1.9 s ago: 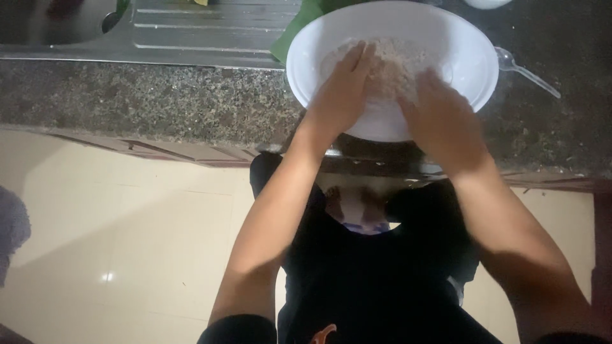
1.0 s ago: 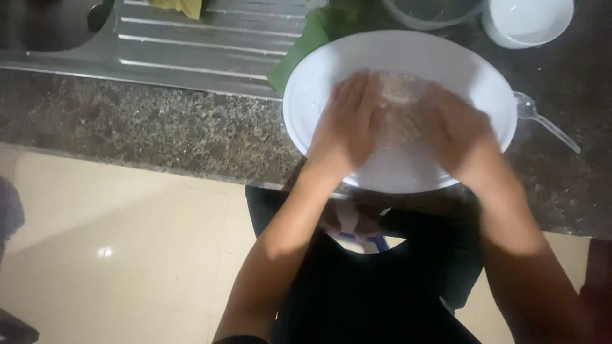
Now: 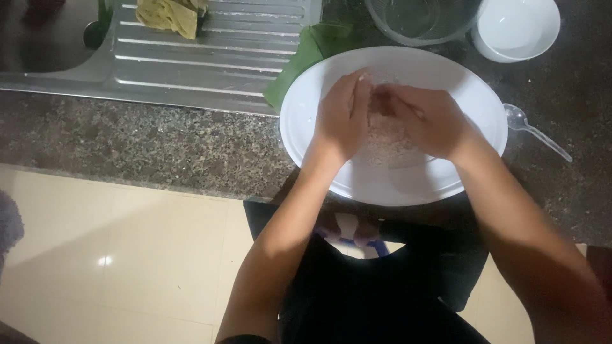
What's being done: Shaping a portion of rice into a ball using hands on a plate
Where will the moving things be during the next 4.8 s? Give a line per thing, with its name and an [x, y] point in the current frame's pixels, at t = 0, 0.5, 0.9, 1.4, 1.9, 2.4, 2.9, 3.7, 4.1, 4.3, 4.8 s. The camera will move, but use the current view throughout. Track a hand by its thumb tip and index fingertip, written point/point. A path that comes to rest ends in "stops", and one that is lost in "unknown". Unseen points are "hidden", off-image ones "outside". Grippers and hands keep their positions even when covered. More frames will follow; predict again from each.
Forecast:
portion of white rice: [387, 134] [389, 138] [392, 142] [395, 140] [383, 140] [382, 136] [394, 134] [388, 144] [375, 137] [372, 131] [369, 138]
left hand: [365, 79]/[369, 68] [375, 89]/[369, 71] [367, 89]/[365, 67] [382, 92]/[378, 70] [347, 77]/[362, 67] [347, 73]/[362, 69] [373, 108]/[369, 91] [388, 93]/[394, 87] [370, 83]/[382, 83] [364, 88]/[377, 82] [357, 83]/[370, 70]
right hand: [387, 96]/[374, 87] [376, 104]/[378, 88] [381, 109]/[375, 100] [396, 101]/[391, 92] [384, 108]/[375, 115] [379, 107]/[368, 88] [413, 132]/[417, 98] [366, 175]/[389, 97] [356, 163]/[372, 91] [359, 151]/[369, 90] [348, 152]/[356, 98]

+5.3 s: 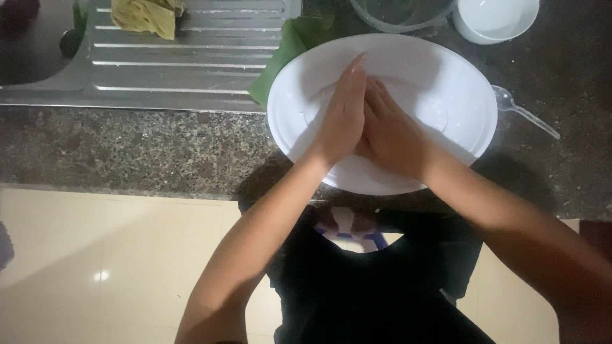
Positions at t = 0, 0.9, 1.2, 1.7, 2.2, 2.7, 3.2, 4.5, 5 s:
left hand: [357, 73]/[363, 54] [386, 82]/[375, 59] [379, 80]/[376, 60] [324, 62]/[353, 56] [340, 77]/[356, 59] [355, 70]/[364, 64] [344, 64]/[361, 58] [357, 81]/[369, 74] [356, 82]/[370, 76]
right hand: [346, 133]/[344, 90] [356, 130]/[342, 96] [355, 132]/[338, 99] [343, 140]/[342, 86] [341, 133]/[332, 115] [352, 126]/[342, 110] [341, 139]/[331, 111] [343, 147]/[345, 128] [351, 139]/[349, 125]

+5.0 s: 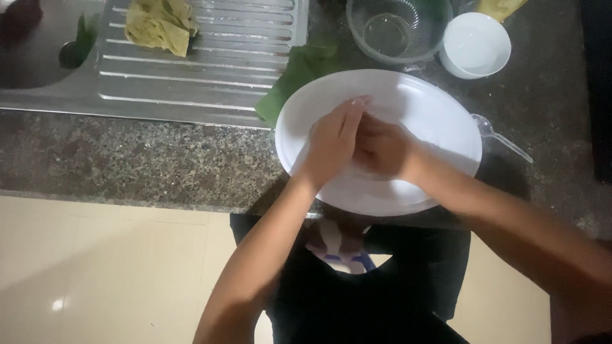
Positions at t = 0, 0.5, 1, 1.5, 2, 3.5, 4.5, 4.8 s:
left hand: [360, 100]/[370, 96] [374, 104]/[381, 96] [344, 95]/[365, 90] [388, 110]/[384, 109] [378, 103]/[386, 105] [374, 98]/[385, 99] [326, 95]/[347, 83] [347, 102]/[364, 98]
right hand: [348, 155]/[346, 142] [351, 143]/[347, 133] [338, 153]/[330, 131] [441, 94]/[402, 89] [427, 107]/[396, 96] [381, 94]/[375, 100] [338, 118]/[339, 117] [332, 136]/[332, 124]

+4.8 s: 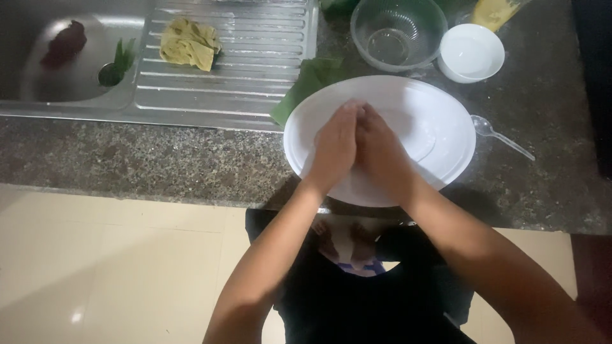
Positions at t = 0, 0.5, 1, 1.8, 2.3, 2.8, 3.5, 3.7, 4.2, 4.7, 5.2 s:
portion of white rice: hidden hidden [360, 144] [376, 140] [371, 140] [371, 147] [369, 141] [369, 144] [375, 146] [374, 141] [372, 141]
left hand: [349, 105]/[365, 103] [363, 110]/[363, 105] [354, 135]/[346, 119] [378, 143]/[382, 120] [360, 152]/[363, 108] [373, 172]/[371, 119] [366, 155]/[368, 120] [369, 169]/[370, 125] [387, 171]/[375, 118] [380, 162]/[375, 119] [364, 159]/[366, 123]
right hand: [337, 138]/[338, 128] [339, 147]/[339, 121] [356, 129]/[351, 113] [388, 153]/[376, 122] [392, 173]/[393, 109] [375, 178]/[382, 127] [362, 161]/[364, 119] [372, 162]/[372, 131] [384, 172]/[383, 129] [384, 162]/[385, 136] [385, 157]/[387, 135]

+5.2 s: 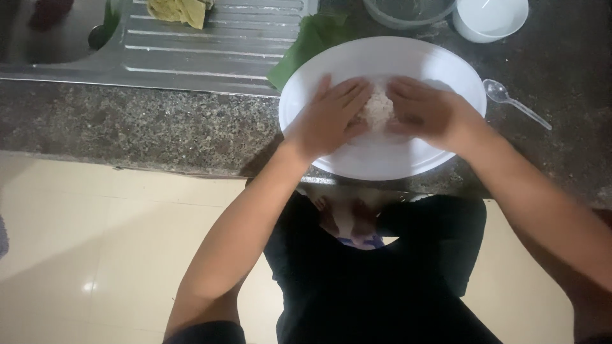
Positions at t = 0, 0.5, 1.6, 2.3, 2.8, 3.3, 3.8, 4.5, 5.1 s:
portion of white rice: [379, 109] [380, 109] [386, 112] [392, 107] [392, 109] [391, 111] [394, 110] hidden hidden
left hand: [369, 128]/[373, 89] [373, 127]/[373, 88] [390, 125]/[390, 93] [398, 122]/[397, 85] [383, 135]/[393, 87] [396, 125]/[396, 79] [391, 125]/[395, 81] [409, 123]/[422, 87] [396, 107]/[408, 95]
right hand: [392, 127]/[395, 103] [384, 138]/[387, 93] [396, 121]/[397, 98] [405, 89]/[398, 85] [400, 67]/[390, 83] [422, 96]/[416, 82] [404, 72]/[386, 87] [472, 81]/[456, 81] [423, 126]/[432, 99]

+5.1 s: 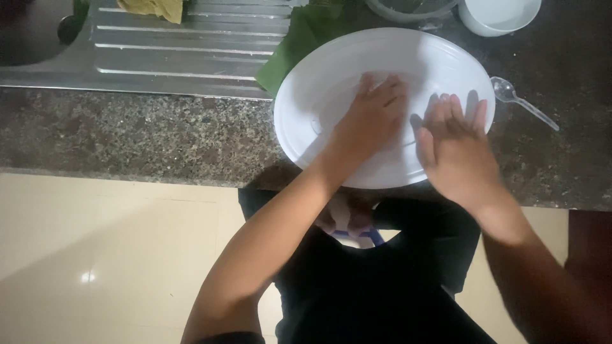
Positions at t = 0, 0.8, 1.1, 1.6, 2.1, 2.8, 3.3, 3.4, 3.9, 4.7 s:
portion of white rice: hidden hidden [385, 123] [373, 114] [377, 116] [375, 114] [375, 115] [375, 115] [376, 114] [367, 117]
white oval plate: [384, 108] [379, 120] stops
left hand: [393, 108]/[406, 95] [396, 129]/[406, 114] [381, 116]/[385, 86] [362, 130]/[348, 99] [355, 90]/[367, 66] [365, 79]/[365, 72] [352, 76]/[367, 77] [353, 77]/[365, 73] [350, 75]/[359, 58] [346, 104]/[346, 87]
right hand: [422, 133]/[432, 102] [399, 139]/[405, 118] [391, 135]/[392, 117] [403, 99]/[389, 97] [407, 60]/[389, 77] [393, 86]/[369, 89] [395, 97]/[369, 87] [389, 97]/[368, 85] [395, 92]/[371, 81] [384, 138]/[395, 102]

